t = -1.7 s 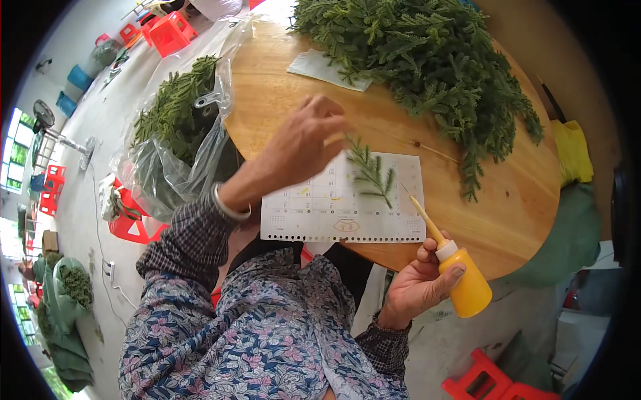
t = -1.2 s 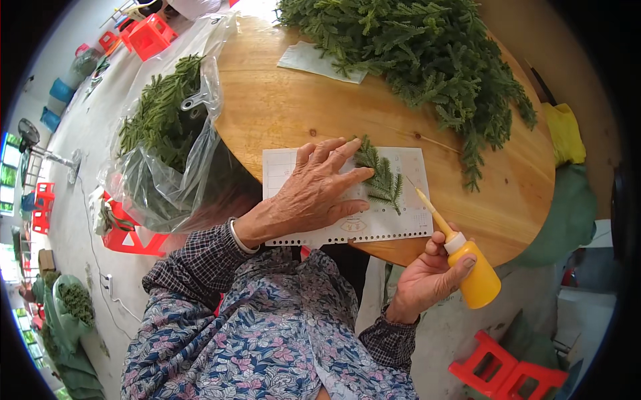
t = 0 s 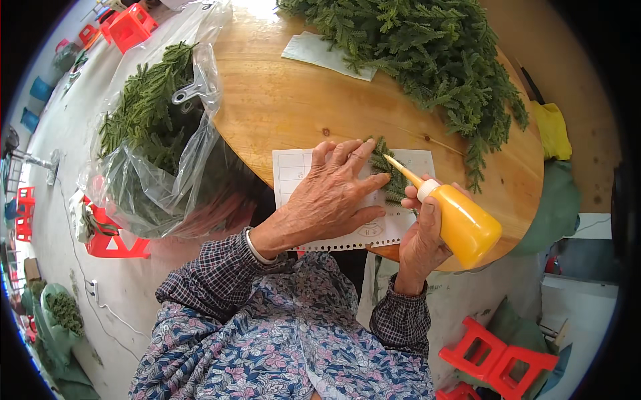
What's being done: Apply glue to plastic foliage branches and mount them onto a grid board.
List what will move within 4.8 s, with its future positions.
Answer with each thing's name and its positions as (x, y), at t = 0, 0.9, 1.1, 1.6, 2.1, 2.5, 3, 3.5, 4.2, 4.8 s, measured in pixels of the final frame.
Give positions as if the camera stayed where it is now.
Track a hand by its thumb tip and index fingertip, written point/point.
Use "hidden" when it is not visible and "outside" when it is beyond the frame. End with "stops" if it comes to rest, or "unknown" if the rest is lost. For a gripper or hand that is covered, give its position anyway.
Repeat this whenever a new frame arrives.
yellow glue squeeze bottle: (459, 220) (454, 229) (457, 228) (460, 237) (463, 247) (465, 252) (469, 258) (472, 266) (476, 274) (472, 283)
green plastic fir sprig: (389, 172) (389, 172) (389, 172) (390, 175) (393, 176) (394, 177) (396, 177) (398, 179) (399, 182) (400, 184)
right hand: (430, 199)/(454, 181) (415, 205)/(451, 190) (421, 206)/(454, 190) (425, 214)/(457, 196) (436, 224)/(462, 205) (438, 231)/(463, 211) (436, 236)/(469, 221) (441, 243)/(474, 229) (448, 253)/(479, 238) unknown

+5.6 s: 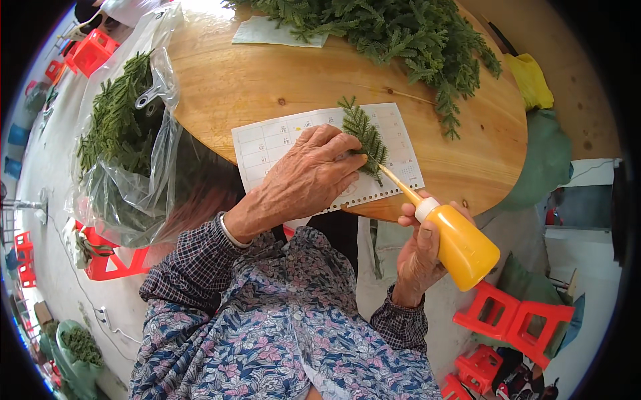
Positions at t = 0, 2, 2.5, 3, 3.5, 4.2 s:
yellow glue squeeze bottle: (457, 242) (458, 265) (456, 271) (476, 256) (468, 210) (468, 212)
green plastic fir sprig: (363, 137) (364, 139) (363, 139) (363, 124) (114, 33) hidden
left hand: (353, 176)/(360, 162) (350, 173)/(357, 161) (350, 174)/(357, 162) (351, 148)/(361, 138) (124, 53)/(128, 38) (323, 28)/(317, 28)
right hand: (419, 222)/(456, 203) (434, 249)/(460, 228) (434, 257)/(459, 236) (471, 242)/(465, 218) (465, 192)/(452, 175) (462, 193)/(459, 180)

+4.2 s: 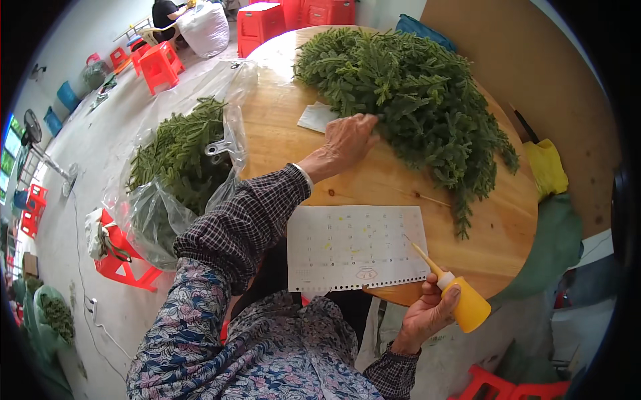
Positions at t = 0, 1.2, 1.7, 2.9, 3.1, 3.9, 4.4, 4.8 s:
yellow glue squeeze bottle: (464, 301) (467, 306) (466, 308) (464, 309) (464, 308) (465, 309) (465, 310) (458, 287)
left hand: (371, 135)/(367, 133) (358, 254)/(363, 246) (377, 264)/(386, 249) (372, 251)/(374, 242) (370, 251)/(373, 244) (377, 257)/(379, 242) stops
right hand: (459, 286)/(461, 275) (469, 297)/(467, 281) (466, 295)/(462, 280) stops

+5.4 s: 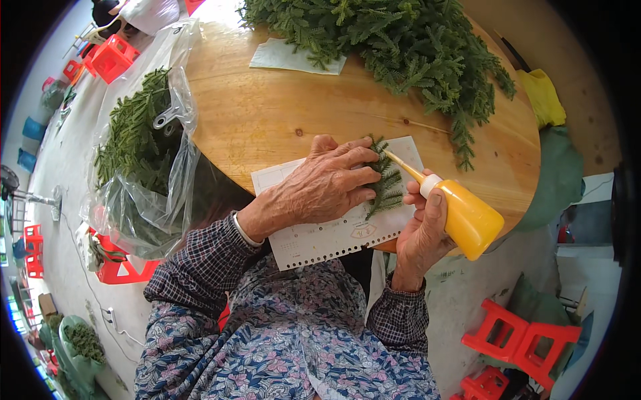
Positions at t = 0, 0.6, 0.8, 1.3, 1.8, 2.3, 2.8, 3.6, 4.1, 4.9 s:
yellow glue squeeze bottle: (464, 215) (464, 223) (465, 230) (457, 227) (458, 241) (460, 249) (457, 246) (457, 253) (458, 260) (457, 268)
right hand: (437, 193)/(444, 178) (439, 199)/(450, 184) (433, 206)/(456, 191) (423, 201)/(449, 188) (425, 215)/(453, 202) (426, 221)/(457, 209) (420, 218)/(452, 207) (423, 227)/(455, 215) (426, 235)/(458, 224) (423, 239)/(454, 231)

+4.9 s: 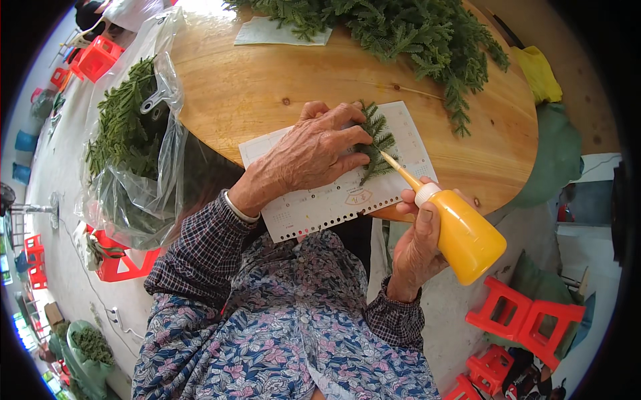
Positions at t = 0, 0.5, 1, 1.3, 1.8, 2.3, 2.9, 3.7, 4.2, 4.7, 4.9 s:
yellow glue squeeze bottle: (462, 233) (464, 238) (465, 245) (466, 251) (465, 258) (462, 257) (455, 268) (417, 290) (418, 293) (415, 299) (414, 303)
right hand: (422, 202)/(455, 193) (428, 205)/(458, 190) (431, 214)/(459, 197) (431, 219)/(458, 202) (431, 225)/(458, 209) (427, 223)/(454, 209) (418, 234)/(449, 218) (381, 252)/(429, 234) (377, 259)/(428, 241) (373, 265)/(428, 250) (370, 269)/(426, 253)

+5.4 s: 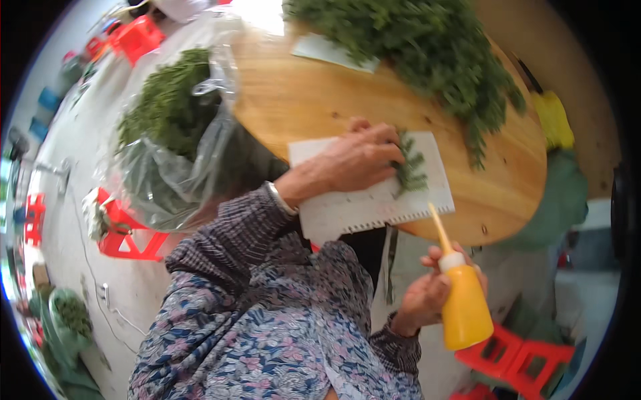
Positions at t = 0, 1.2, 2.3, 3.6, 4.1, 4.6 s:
yellow glue squeeze bottle: (464, 300) (481, 227) (477, 242) (478, 245) (478, 245) hidden
green plastic fir sprig: hidden hidden (380, 177) (397, 178) (401, 182) (395, 183)
left hand: (390, 172)/(396, 164) (321, 61)/(321, 57) (363, 164)/(360, 164) (381, 203)/(381, 183) (390, 199)/(393, 185) (377, 193)/(384, 184)
right hand: (449, 281)/(471, 261) (479, 217)/(484, 202) (472, 228)/(484, 212) (457, 218)/(483, 214) (456, 219)/(483, 214) unknown

